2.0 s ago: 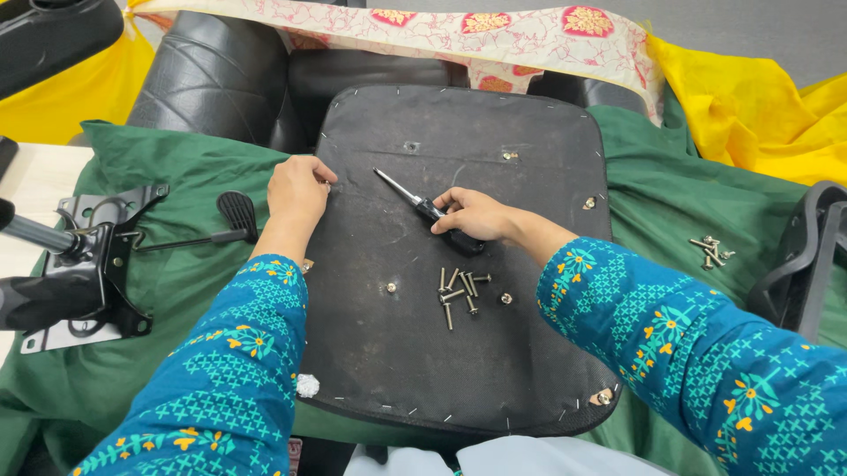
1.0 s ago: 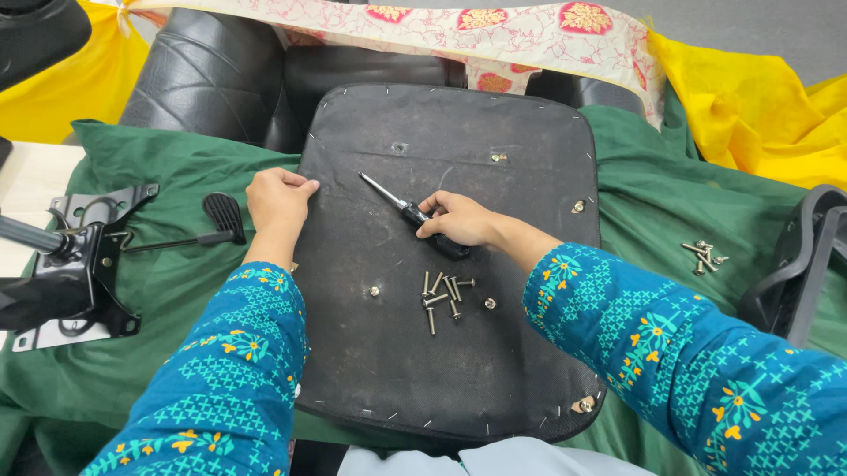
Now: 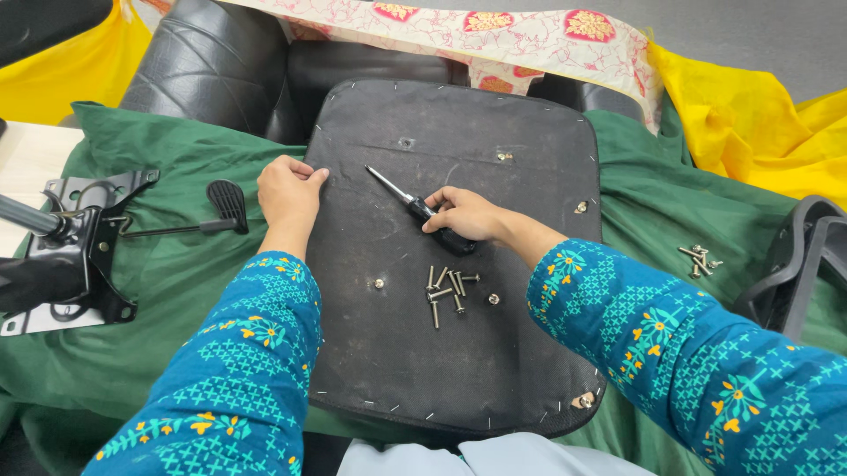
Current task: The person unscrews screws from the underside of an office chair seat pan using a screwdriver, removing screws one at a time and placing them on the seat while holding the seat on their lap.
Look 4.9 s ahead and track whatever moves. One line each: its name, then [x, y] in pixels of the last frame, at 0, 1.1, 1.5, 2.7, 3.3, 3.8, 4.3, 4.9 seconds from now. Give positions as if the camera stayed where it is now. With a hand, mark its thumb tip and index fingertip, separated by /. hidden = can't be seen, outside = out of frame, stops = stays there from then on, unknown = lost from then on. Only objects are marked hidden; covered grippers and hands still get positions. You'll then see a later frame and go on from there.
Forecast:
left hand: [324, 174]/[307, 175] [322, 169]/[309, 174] [322, 176]/[318, 173] [322, 175]/[309, 165] [326, 172]/[309, 175] [322, 174]/[321, 169] [327, 171]/[309, 166] [320, 175]/[329, 174]

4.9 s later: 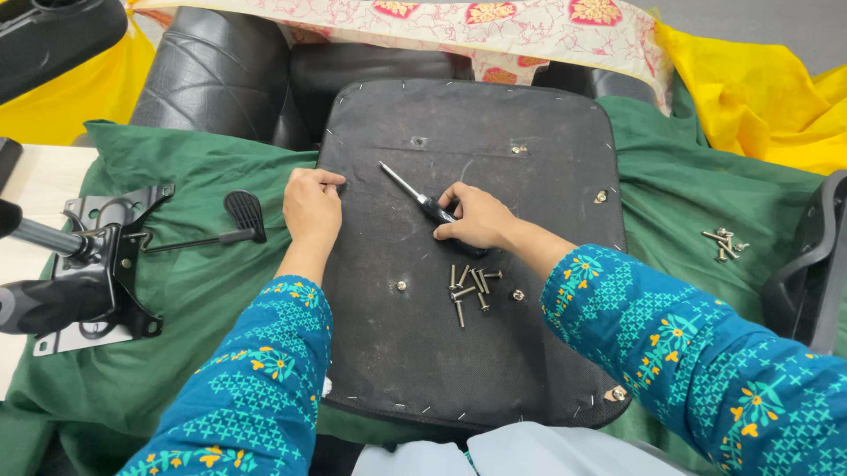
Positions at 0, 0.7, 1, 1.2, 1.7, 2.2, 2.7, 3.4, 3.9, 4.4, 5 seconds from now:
silver screw: [336, 186] [320, 178] [321, 178] [323, 173] [319, 172] [322, 174] [320, 174] [324, 174] [323, 171] [322, 172] [323, 178]
left hand: [332, 183]/[340, 181] [328, 175]/[322, 173] [323, 181]/[327, 169] [325, 175]/[315, 157] [325, 175]/[315, 163] [341, 173]/[316, 159] [326, 173]/[312, 162] [341, 170]/[319, 159] [332, 169]/[316, 160] [327, 174]/[324, 163] [331, 175]/[315, 164]
right hand: [437, 237]/[446, 207] [417, 221]/[443, 199] stops

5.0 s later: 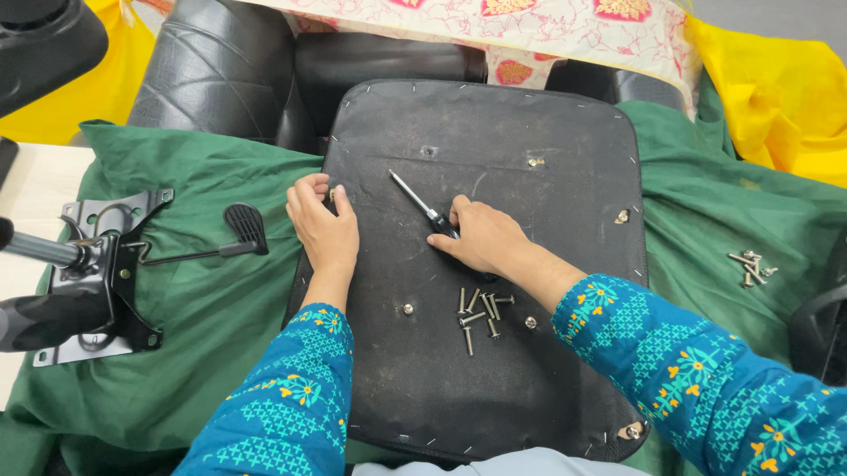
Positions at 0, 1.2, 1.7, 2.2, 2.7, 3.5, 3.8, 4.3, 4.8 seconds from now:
black-handled screwdriver: [438, 221] [439, 221] [408, 199] [363, 153] [345, 148] [319, 138] [311, 142] [306, 123] [297, 136]
left hand: [340, 191]/[325, 180] [344, 191]/[328, 200] [345, 197]/[335, 198] [353, 200]/[334, 197] [346, 197]/[335, 196] [343, 196]/[332, 194] stops
right hand: [433, 240]/[458, 221] [435, 242]/[459, 223] [423, 214]/[424, 192] [359, 163]/[364, 116] [341, 163]/[331, 110] [308, 153]/[301, 102] [295, 128]/[275, 101] [294, 125]/[262, 92] [293, 131]/[262, 106]

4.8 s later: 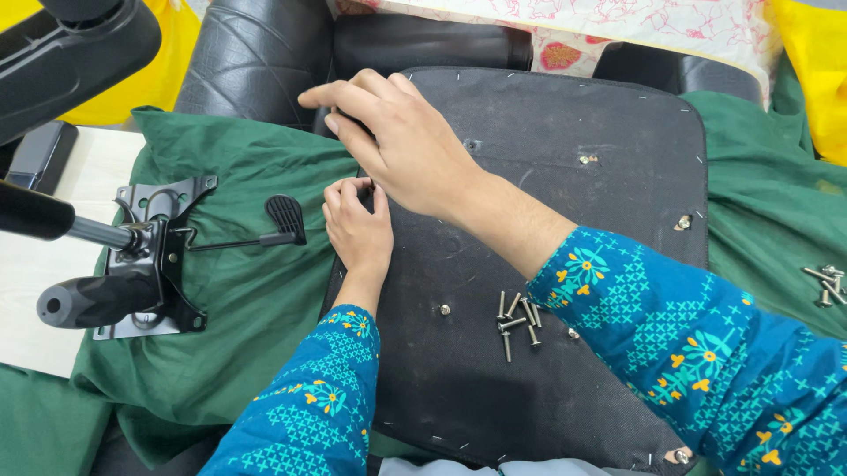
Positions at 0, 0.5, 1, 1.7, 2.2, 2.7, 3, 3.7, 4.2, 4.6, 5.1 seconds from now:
black-handled screwdriver: [344, 130] [339, 134] [350, 130] [368, 145] [375, 138] [356, 132] [364, 132] [364, 138] [375, 148] [381, 150] [445, 204]
silver screw: [372, 185] [370, 186] [372, 187] [374, 185] [373, 182] [368, 182] [372, 183] [370, 187] [372, 194] [372, 196] [385, 212]
left hand: [380, 187]/[367, 187] [379, 189]/[363, 189] [381, 189]/[368, 190] [383, 185]/[369, 189] [382, 182]/[367, 182] [378, 183]/[365, 181] [380, 184]/[365, 183] [380, 184]/[366, 187] [380, 192]/[365, 189] [381, 195]/[368, 188] [399, 216]/[368, 186]
right hand: [340, 124]/[312, 99] [332, 124]/[305, 108] [341, 120]/[322, 99] [357, 142]/[341, 124] [362, 113]/[340, 84] [346, 133]/[323, 107] [354, 128]/[331, 101] [356, 111]/[347, 99] [345, 119]/[365, 114] [375, 136]/[380, 117] [463, 210]/[474, 211]

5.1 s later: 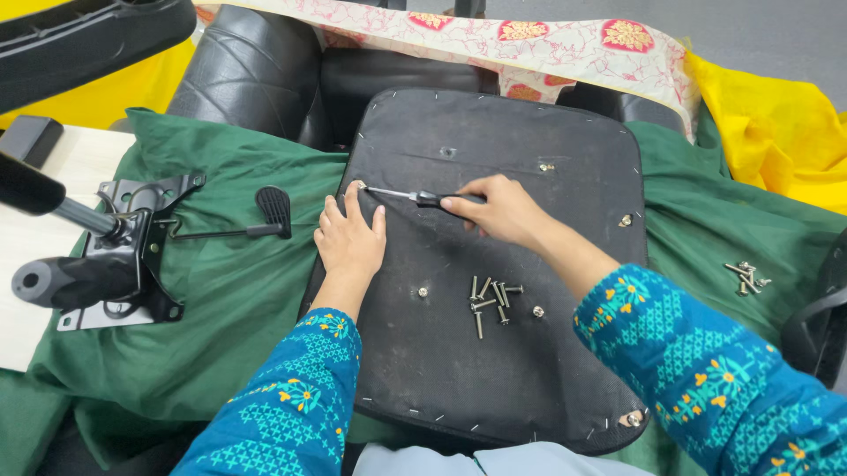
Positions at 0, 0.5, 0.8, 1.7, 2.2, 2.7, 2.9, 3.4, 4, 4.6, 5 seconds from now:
black-handled screwdriver: [427, 198] [512, 219] [528, 253] [533, 258] [431, 256] [399, 244] [398, 235] [392, 233] [393, 243] [382, 265] [386, 263]
left hand: [381, 214]/[352, 185] [352, 275]/[325, 262] [359, 287]/[328, 260] [418, 343]/[375, 309] [425, 339]/[383, 311] [431, 309]/[380, 274] [437, 292]/[379, 272] [408, 283]/[370, 261] [381, 281]/[366, 279] [386, 278]/[373, 277] [385, 274]/[371, 274]
right hand: [444, 203]/[453, 207] [538, 232]/[530, 232] [551, 265]/[544, 260] [548, 273]/[548, 258] [432, 268]/[451, 226] [390, 254]/[396, 204] [392, 248]/[395, 198] [383, 247]/[381, 198] [381, 255]/[381, 206] [373, 279]/[364, 231] [378, 278]/[369, 230]

